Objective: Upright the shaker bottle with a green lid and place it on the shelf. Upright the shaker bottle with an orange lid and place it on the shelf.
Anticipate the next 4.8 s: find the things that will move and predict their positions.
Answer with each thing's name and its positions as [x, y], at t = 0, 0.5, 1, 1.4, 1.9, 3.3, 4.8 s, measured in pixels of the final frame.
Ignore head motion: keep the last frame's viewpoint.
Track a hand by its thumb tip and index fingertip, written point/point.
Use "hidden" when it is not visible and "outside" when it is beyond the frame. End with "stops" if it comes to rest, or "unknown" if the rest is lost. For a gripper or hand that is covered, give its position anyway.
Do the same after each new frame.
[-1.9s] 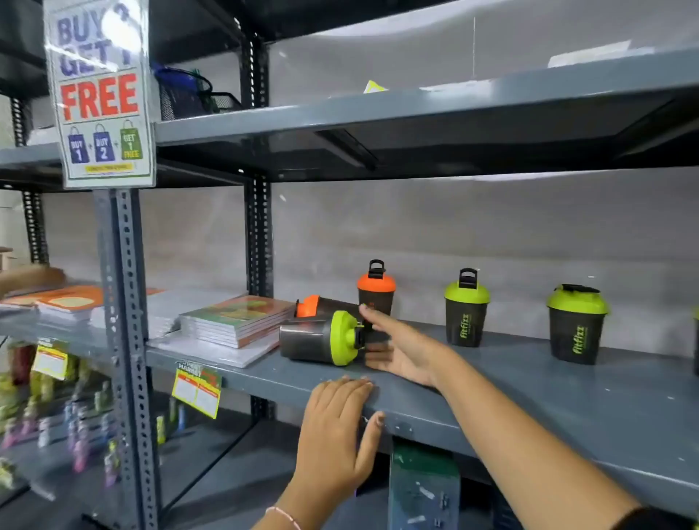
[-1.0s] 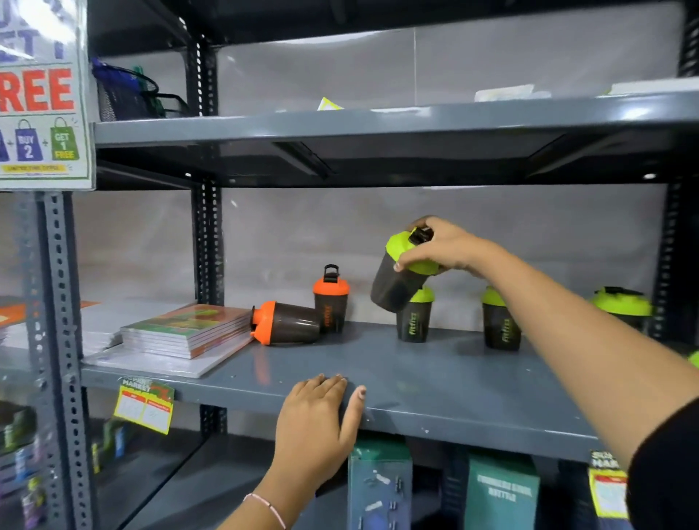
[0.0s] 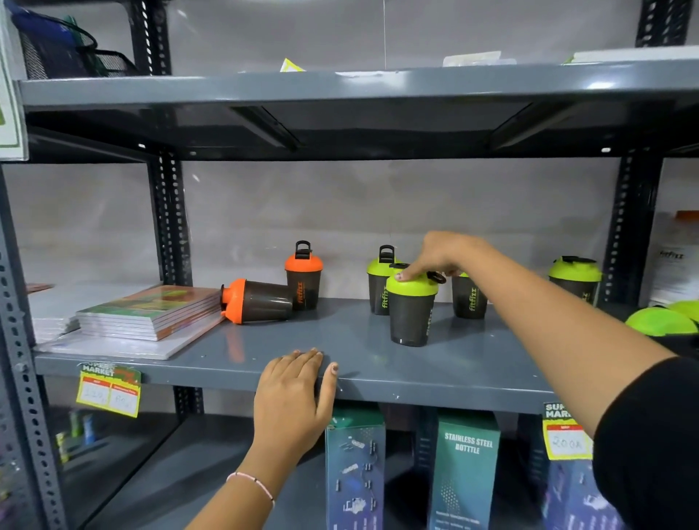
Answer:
orange-lidded shaker bottle: [257, 302] [257, 302] [257, 302] [257, 302] [257, 278] [310, 310] [316, 302]
left hand: [330, 367]/[321, 366] [331, 370]/[320, 366] [285, 371]/[281, 352] [280, 369]/[278, 356] [279, 369]/[278, 355] [279, 373]/[275, 361] [475, 387]/[466, 373]
right hand: [397, 279]/[430, 272] [392, 268]/[417, 260] [365, 209]/[393, 215] [263, 301]/[258, 271] [240, 297]/[225, 250] [316, 268]/[327, 264] [623, 332]/[694, 318]

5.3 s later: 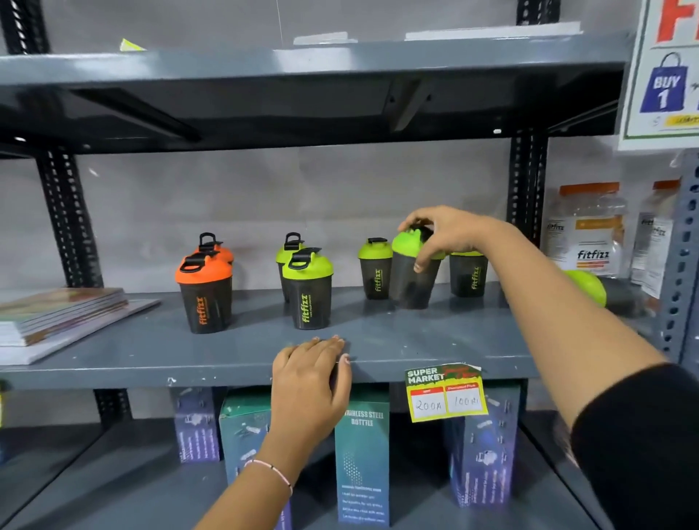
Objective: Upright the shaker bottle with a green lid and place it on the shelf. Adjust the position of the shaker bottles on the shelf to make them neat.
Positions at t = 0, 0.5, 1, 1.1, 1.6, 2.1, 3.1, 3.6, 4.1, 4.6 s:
green-lidded shaker bottle: [414, 268] [410, 285] [412, 287] [413, 287] [413, 283] [413, 283] [413, 283] [413, 283] [397, 284] [390, 286]
green-lidded shaker bottle: [598, 293] [598, 293] [598, 293] [598, 293] [598, 293] [572, 283] [521, 279] [512, 281] [498, 278] [497, 280]
left hand: [342, 361]/[342, 347] [342, 359]/[343, 346] [342, 359]/[343, 346] [344, 359]/[343, 347] [344, 359]/[340, 353] [424, 344]/[414, 358] [425, 340]/[417, 349] [425, 296]/[403, 311] [424, 299]/[385, 284] [421, 302]/[378, 284]
right hand: [413, 274]/[399, 238] [424, 276]/[398, 249] [379, 261]/[410, 258] [379, 259]/[407, 259] [414, 243]/[465, 251] [549, 303]/[571, 272] [510, 260]/[493, 241] [480, 249]/[516, 232] [479, 305]/[513, 289] [475, 308]/[506, 291]

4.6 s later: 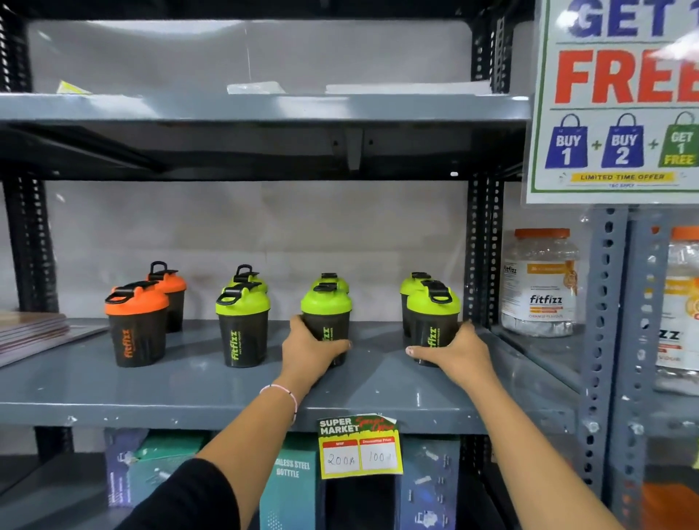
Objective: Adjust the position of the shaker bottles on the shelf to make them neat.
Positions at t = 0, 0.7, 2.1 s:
green-lidded shaker bottle: [244, 326] [244, 326] [211, 326]
orange-lidded shaker bottle: [138, 325] [138, 325] [91, 319]
left hand: [353, 344]/[314, 322] [159, 340]/[87, 316] [124, 350]/[80, 320]
right hand: [408, 352]/[446, 335] [203, 352]/[274, 315] [168, 356]/[216, 336]

